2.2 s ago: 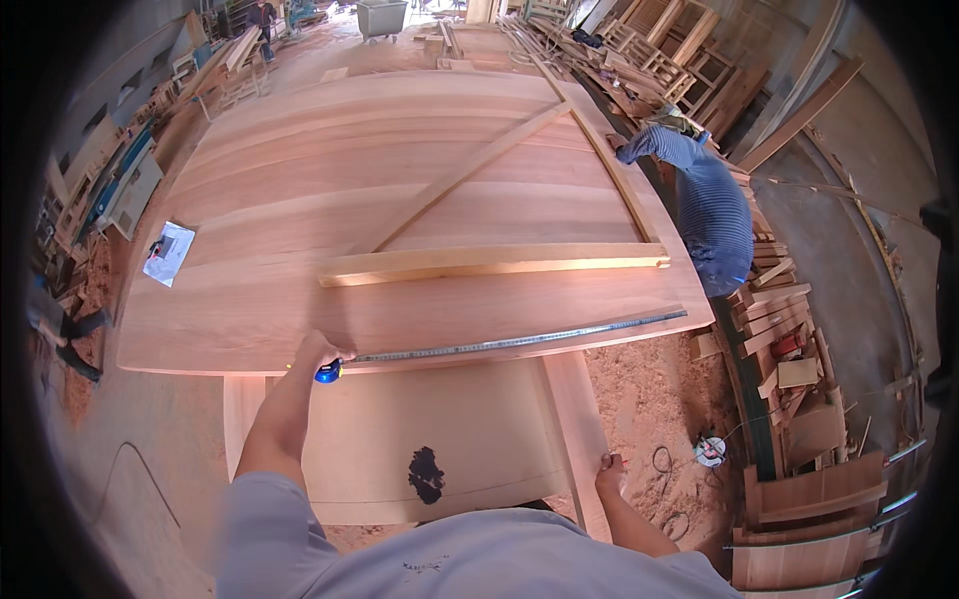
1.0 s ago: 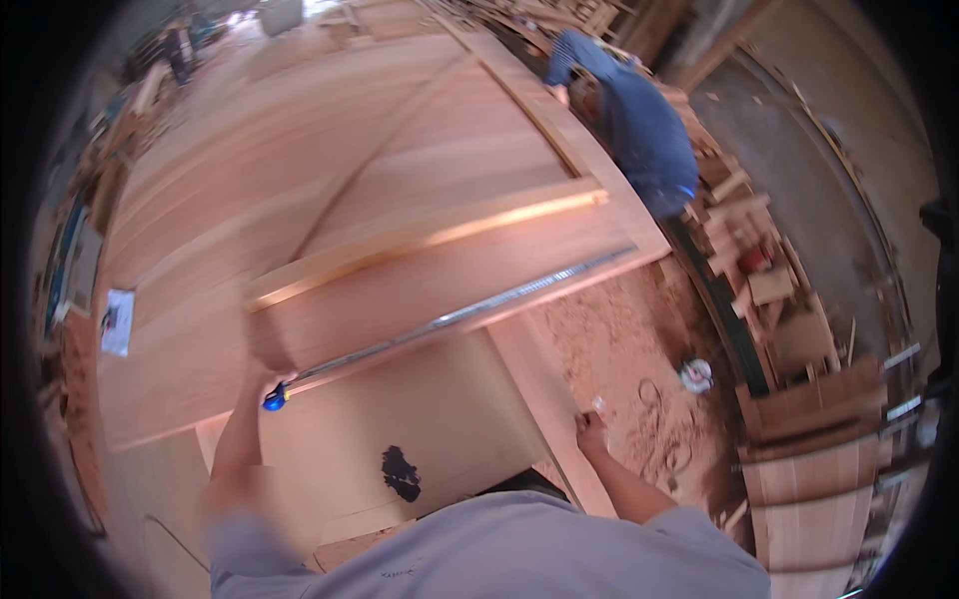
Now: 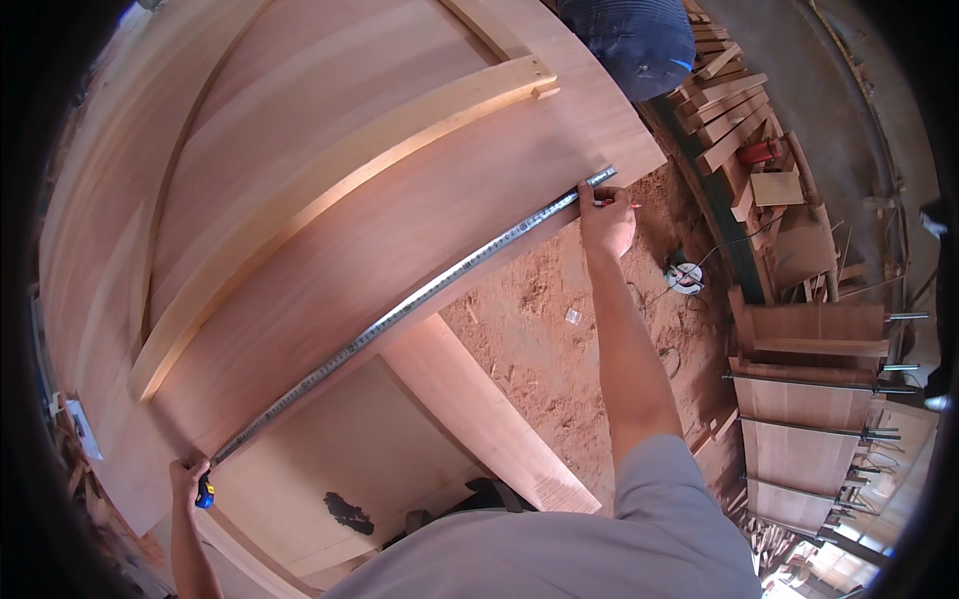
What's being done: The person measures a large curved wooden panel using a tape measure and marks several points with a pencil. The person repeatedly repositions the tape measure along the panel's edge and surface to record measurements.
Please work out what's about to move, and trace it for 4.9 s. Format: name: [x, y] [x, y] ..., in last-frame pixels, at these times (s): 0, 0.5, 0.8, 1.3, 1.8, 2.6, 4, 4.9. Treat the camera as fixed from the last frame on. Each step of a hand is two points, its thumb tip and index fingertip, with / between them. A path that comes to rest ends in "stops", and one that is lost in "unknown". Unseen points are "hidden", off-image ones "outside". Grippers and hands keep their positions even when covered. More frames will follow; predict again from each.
blue and yellow tape measure: [204, 494] [211, 477] [217, 470] [223, 463] [225, 460] [228, 453] stops
red pencil: [617, 205] [608, 209] [606, 215] [605, 215] [604, 215] [596, 226] [585, 229] [583, 231]
left hand: [205, 461]/[198, 473] [201, 469]/[198, 481] [200, 471]/[196, 482] [197, 474]/[192, 485] [197, 474]/[192, 485] [196, 477]/[192, 486] [187, 483]/[183, 490] [190, 483]/[187, 489]
right hand: [582, 184]/[598, 197] [583, 189]/[596, 200] [585, 192]/[594, 203] [580, 195]/[589, 206] [581, 195]/[588, 205] [566, 207]/[585, 206] [565, 206]/[570, 220] [564, 206]/[571, 221]

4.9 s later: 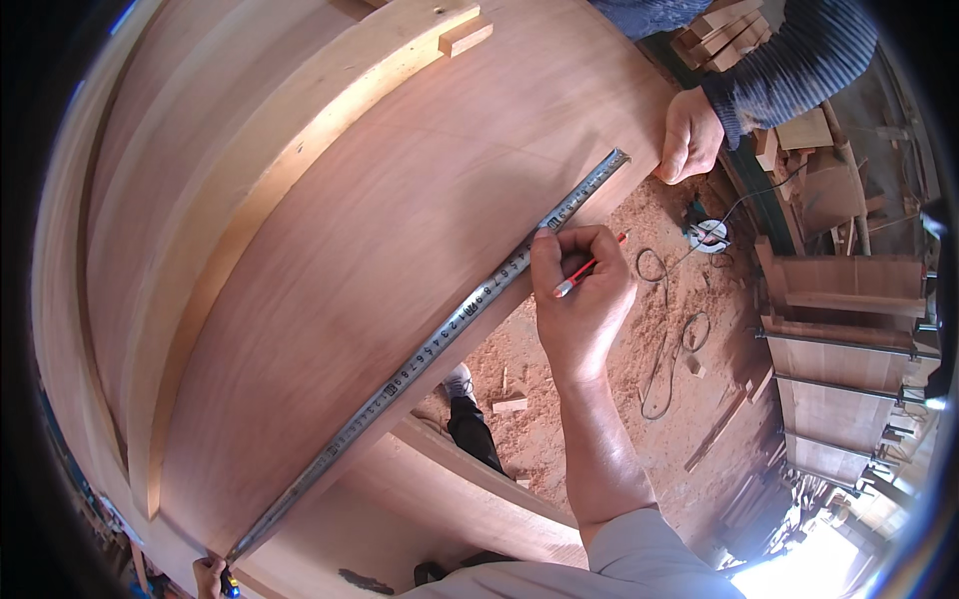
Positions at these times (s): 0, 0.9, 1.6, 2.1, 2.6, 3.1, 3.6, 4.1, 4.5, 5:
blue and yellow tape measure: [229, 584] [227, 585] [239, 562] [238, 556] [239, 558] [242, 553] [238, 564] stops
red pencil: [581, 271] hidden hidden hidden hidden hidden hidden [217, 557] stops
left hand: [220, 561]/[219, 567] [229, 544]/[226, 546] [228, 556]/[222, 562] [223, 547]/[222, 560] [224, 546]/[223, 561] [226, 546]/[223, 553] stops
right hand: [544, 232]/[558, 254] [590, 160]/[598, 169] [606, 131]/[616, 138] [611, 131]/[622, 136] [610, 130]/[620, 135] [608, 129]/[618, 137] [336, 452]/[355, 355] [212, 553]/[208, 548] [217, 546]/[215, 545] [220, 549]/[218, 548]

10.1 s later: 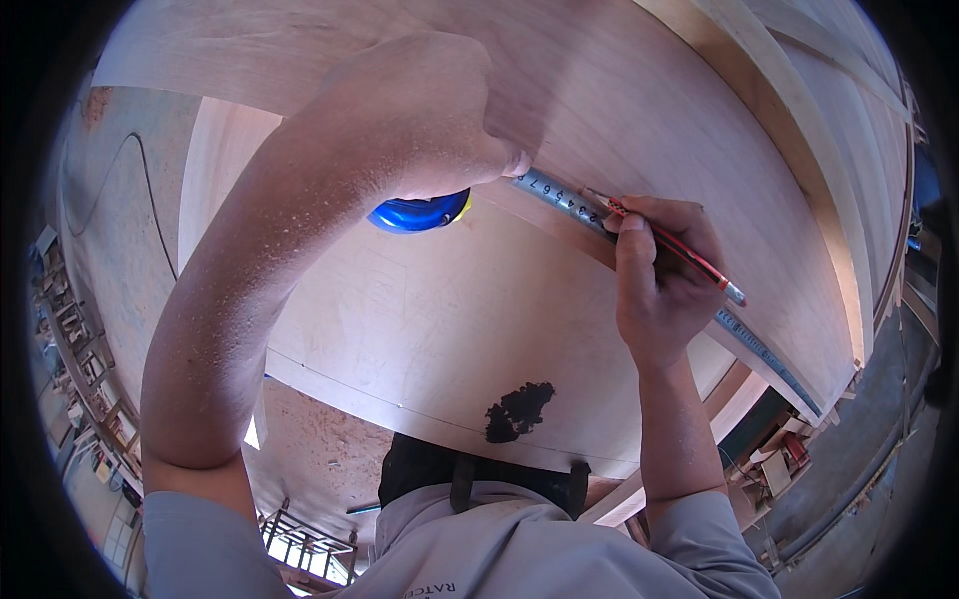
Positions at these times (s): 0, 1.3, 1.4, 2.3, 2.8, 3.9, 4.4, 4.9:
blue and yellow tape measure: [420, 213] [429, 194] [430, 193] [370, 459] [351, 528] [191, 482] [169, 444] [103, 299]
red pencil: [671, 244] [700, 264] [709, 286] hidden hidden [489, 516] [307, 498] [270, 479]
left hand: [513, 152]/[444, 128] [510, 154]/[448, 125] [510, 155]/[448, 123] [433, 453]/[413, 439] [392, 526]/[380, 522] [210, 462]/[212, 457] [185, 423]/[189, 424] [109, 283]/[113, 291]
right hand: [631, 216]/[631, 207] [666, 243]/[663, 221] [677, 255]/[675, 232] [704, 471]/[695, 448] [726, 477]/[727, 464] [483, 505]/[470, 491] [284, 484]/[283, 469] [260, 461]/[256, 442]

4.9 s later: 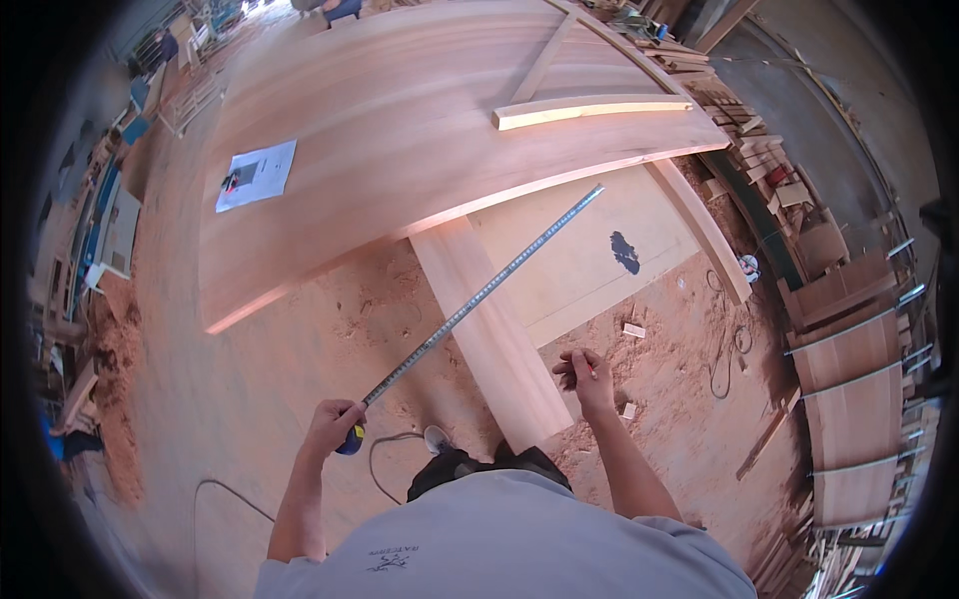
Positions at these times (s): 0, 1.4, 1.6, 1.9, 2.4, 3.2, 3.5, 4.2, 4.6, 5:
blue and yellow tape measure: [351, 439] [329, 269] [335, 253] [357, 224] [370, 212] [388, 198] [385, 201] [387, 201] [355, 230] [297, 328]
red pencil: [590, 370] [587, 193] [577, 188] [578, 186] [562, 188] [556, 188] [556, 188] [558, 189] hidden hidden
left hand: [361, 407]/[362, 423] [340, 272]/[332, 288] [335, 274]/[329, 288] [335, 271]/[328, 283] [331, 274]/[323, 285] [331, 269]/[323, 281] [325, 275]/[316, 287] [326, 276]/[319, 288] [346, 271]/[337, 285] [312, 281]/[300, 287]
right hand: [575, 351]/[563, 357] [569, 181]/[579, 194] [558, 177]/[570, 188] [564, 174]/[570, 184] [547, 177]/[554, 185] [547, 176]/[549, 183] [547, 176]/[548, 185] [549, 177]/[549, 185] [564, 191]/[565, 200] [590, 191]/[596, 200]

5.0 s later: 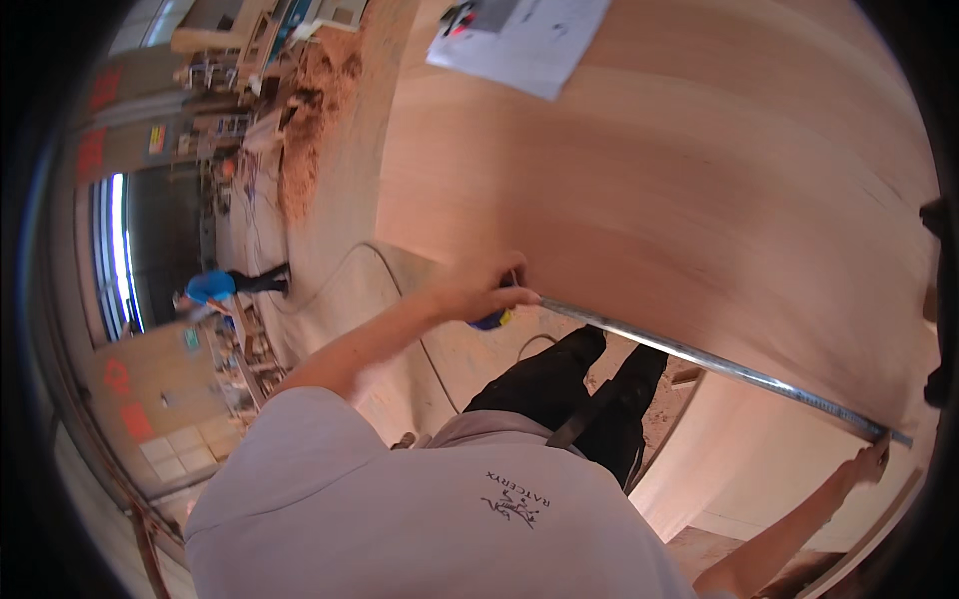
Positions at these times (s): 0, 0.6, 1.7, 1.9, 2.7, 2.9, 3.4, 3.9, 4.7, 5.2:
blue and yellow tape measure: [490, 317] [427, 284] [447, 295] [450, 292] [451, 281] [451, 280] [441, 283] [432, 282] [441, 281] [438, 298]
left hand: [535, 297]/[514, 290] [432, 246]/[415, 244] [441, 240]/[439, 243] [440, 240]/[441, 239] [449, 238]/[434, 235] [451, 238]/[432, 237] [452, 241]/[427, 238] [453, 244]/[432, 242] [454, 241]/[431, 241] [450, 252]/[428, 253]
right hand: [891, 431]/[885, 435] [913, 435]/[904, 441] [921, 429]/[906, 445] [919, 434]/[910, 442] [922, 431]/[908, 446] [921, 431]/[908, 445] [919, 430]/[912, 437] [917, 432]/[909, 440] stops

